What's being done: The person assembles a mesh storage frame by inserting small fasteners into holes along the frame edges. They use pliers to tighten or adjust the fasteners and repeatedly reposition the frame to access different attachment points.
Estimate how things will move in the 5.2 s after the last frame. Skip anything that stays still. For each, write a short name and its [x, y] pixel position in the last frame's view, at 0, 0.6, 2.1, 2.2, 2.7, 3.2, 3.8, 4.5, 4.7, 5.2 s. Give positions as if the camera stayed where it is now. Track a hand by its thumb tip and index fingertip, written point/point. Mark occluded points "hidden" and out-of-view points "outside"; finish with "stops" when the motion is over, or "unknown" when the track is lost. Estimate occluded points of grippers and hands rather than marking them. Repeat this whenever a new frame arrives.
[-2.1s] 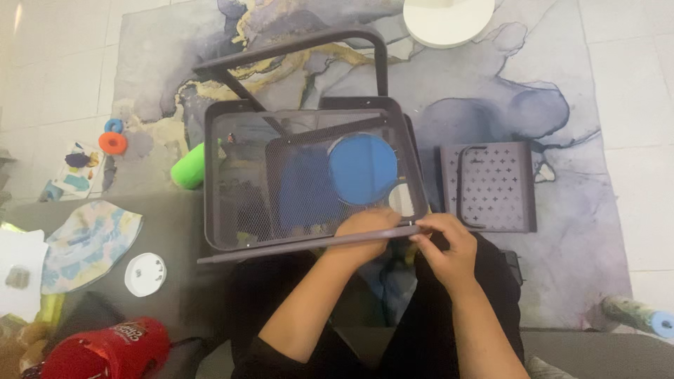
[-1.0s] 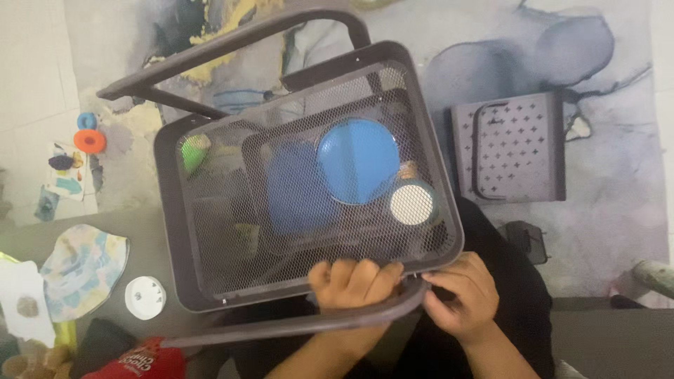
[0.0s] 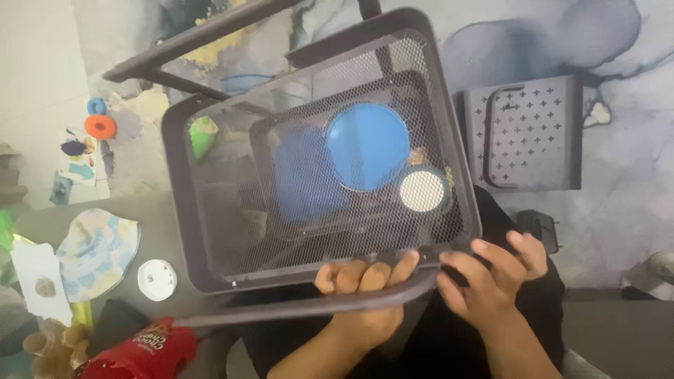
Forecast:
gray mesh storage cart: [319, 160] [311, 173] [274, 215] [277, 213] [279, 203] [279, 203] [281, 201] [298, 218] [299, 215] [303, 228]
left hand: [410, 274]/[409, 257] [376, 285]/[374, 273] [412, 295]/[402, 293] [414, 293]/[401, 292] [415, 285]/[399, 275] [414, 285]/[399, 276] [414, 282]/[400, 274] [396, 326]/[387, 318] [399, 329]/[388, 321] [400, 337]/[386, 330]
right hand: [436, 273]/[450, 261] [425, 246]/[442, 232] [432, 246]/[424, 235] [450, 233]/[451, 220] [416, 239]/[411, 232] [419, 244]/[415, 245] [420, 236]/[426, 234] [410, 293]/[405, 287] [409, 293]/[410, 286] [411, 300]/[408, 293]

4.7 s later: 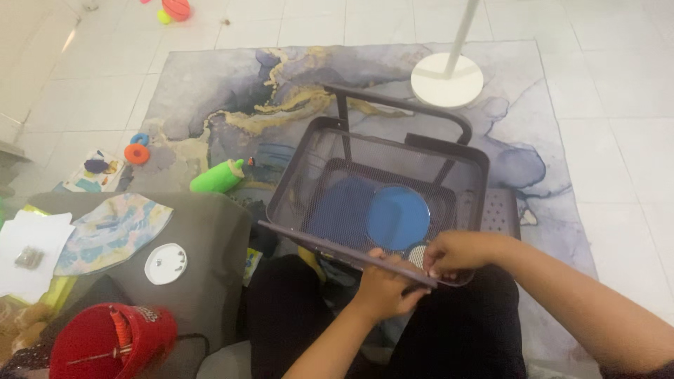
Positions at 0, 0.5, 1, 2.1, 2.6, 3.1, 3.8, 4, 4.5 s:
gray mesh storage cart: [377, 195] [381, 199] [378, 199] [377, 200] [382, 200] [383, 198] [389, 196] [391, 198] [395, 198]
right hand: [433, 275]/[432, 275] [434, 280]/[431, 279] [435, 277]/[432, 276] [438, 279]/[428, 276] [427, 275]/[438, 280] [433, 285]/[428, 272] [431, 282]/[428, 280] [433, 280]/[427, 282] [429, 282]/[423, 286]

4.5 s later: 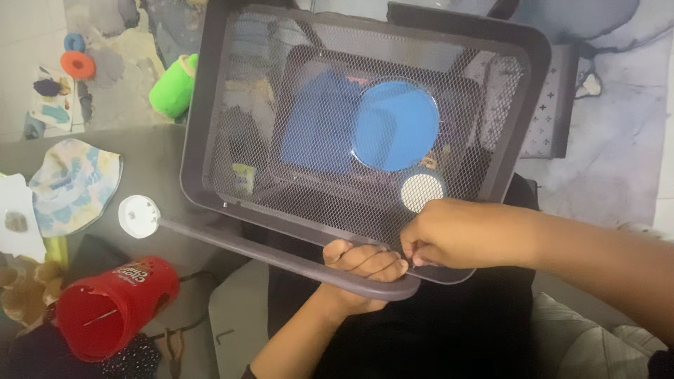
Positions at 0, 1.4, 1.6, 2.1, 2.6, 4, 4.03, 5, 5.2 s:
gray mesh storage cart: [363, 132] [365, 128] [364, 128] [363, 128] [360, 117] [353, 105] stops
left hand: [408, 267]/[402, 267] [407, 267]/[402, 263] [408, 266]/[400, 265] [407, 268]/[400, 265] [408, 272]/[399, 261] [407, 271]/[404, 259] [406, 271]/[404, 259] [406, 267]/[402, 252] [406, 268]/[400, 254]
right hand: [410, 263]/[404, 262] [411, 263]/[405, 258] [408, 262]/[408, 256] [408, 266]/[408, 260] [413, 252]/[410, 245] [411, 237]/[412, 230] [412, 239]/[412, 232] [409, 236]/[406, 228] [415, 240]/[404, 230]

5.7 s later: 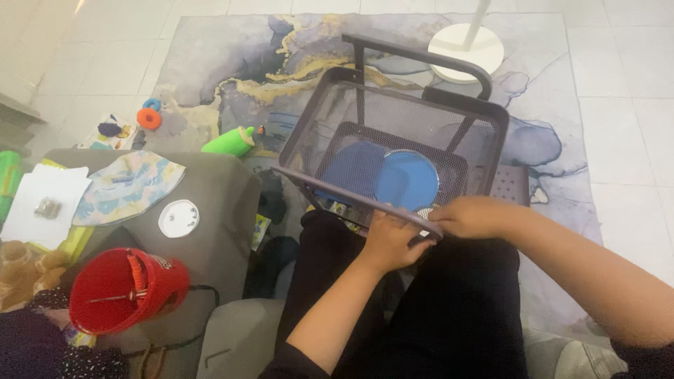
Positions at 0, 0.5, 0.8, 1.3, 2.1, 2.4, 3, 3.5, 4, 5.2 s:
gray mesh storage cart: [394, 151] [398, 150] [400, 145] [406, 140] [395, 163] stops
handful of small metal fasteners: [193, 217] [193, 217] [193, 217] [193, 217] [197, 206] hidden hidden hidden hidden [162, 200]
left hand: [433, 243]/[434, 228] [434, 247]/[433, 228] [435, 244]/[435, 224] [335, 256]/[331, 236] [277, 284]/[267, 283] [278, 286]/[270, 285] [276, 282]/[266, 280] [280, 284]/[271, 284] [280, 284]/[271, 285] [276, 283]/[266, 281]
right hand: [438, 226]/[431, 227] [439, 230]/[427, 233] [443, 226]/[431, 224] [404, 216]/[405, 209] [213, 206]/[203, 201] [207, 210]/[205, 209] [224, 216]/[222, 212] [223, 184]/[219, 183] [229, 204]/[228, 203] [206, 184]/[199, 189]

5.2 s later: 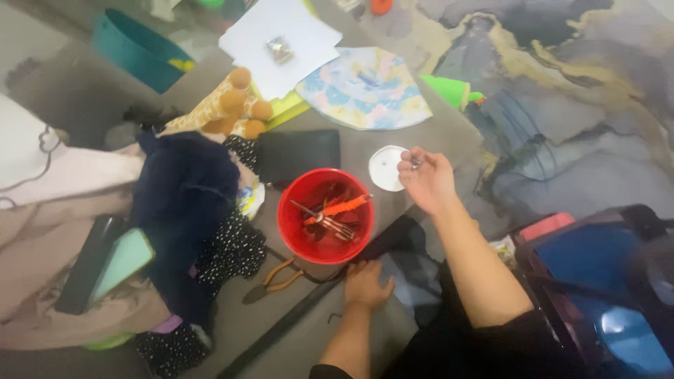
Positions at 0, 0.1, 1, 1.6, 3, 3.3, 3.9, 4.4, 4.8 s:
gray mesh storage cart: [609, 290] [609, 290] [609, 290] [646, 281] [653, 276] [654, 281] outside outside outside
handful of small metal fasteners: [416, 163] [424, 175] [521, 218] [628, 265] stops
left hand: [391, 280]/[379, 266] [387, 277]/[376, 265] [418, 273]/[413, 259] outside/[652, 348] [589, 218]/[626, 158] [600, 186]/[610, 165] outside [586, 334]/[599, 314] outside
right hand: [428, 154]/[417, 153] [439, 165]/[430, 159] outside outside outside outside outside outside [579, 233]/[577, 221]

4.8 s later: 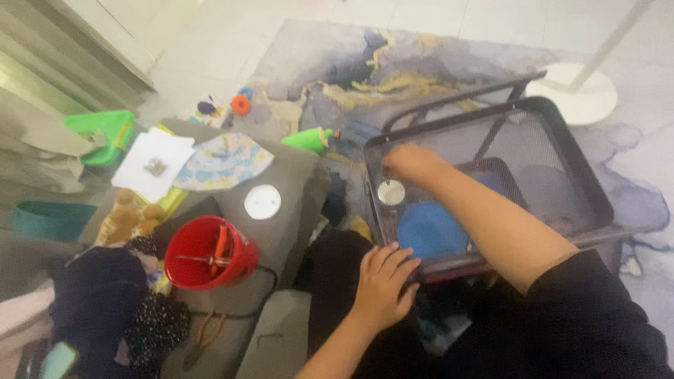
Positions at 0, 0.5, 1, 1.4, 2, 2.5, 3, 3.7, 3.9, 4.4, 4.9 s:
gray mesh storage cart: [484, 187] [481, 185] [477, 185] [479, 182] [483, 182] [485, 181] [481, 178] [477, 179] [476, 181] [472, 186] [470, 185]
small silver bolt: hidden hidden [436, 282] [431, 285] [429, 283] [426, 270] [420, 270] hidden hidden hidden hidden
left hand: [413, 288]/[415, 261] [404, 280]/[412, 261] [401, 269]/[411, 257] [403, 268]/[413, 256] [407, 269]/[416, 256] [408, 269]/[417, 256] [407, 266]/[416, 254] stops
right hand: [391, 175]/[387, 168] [483, 255]/[489, 243] [444, 274]/[433, 279] [435, 279]/[439, 277] [427, 283]/[442, 283] [423, 284]/[424, 278] [421, 284]/[423, 277] [428, 281]/[435, 267] [431, 284]/[437, 273] [431, 286]/[437, 277] [428, 280]/[438, 272]

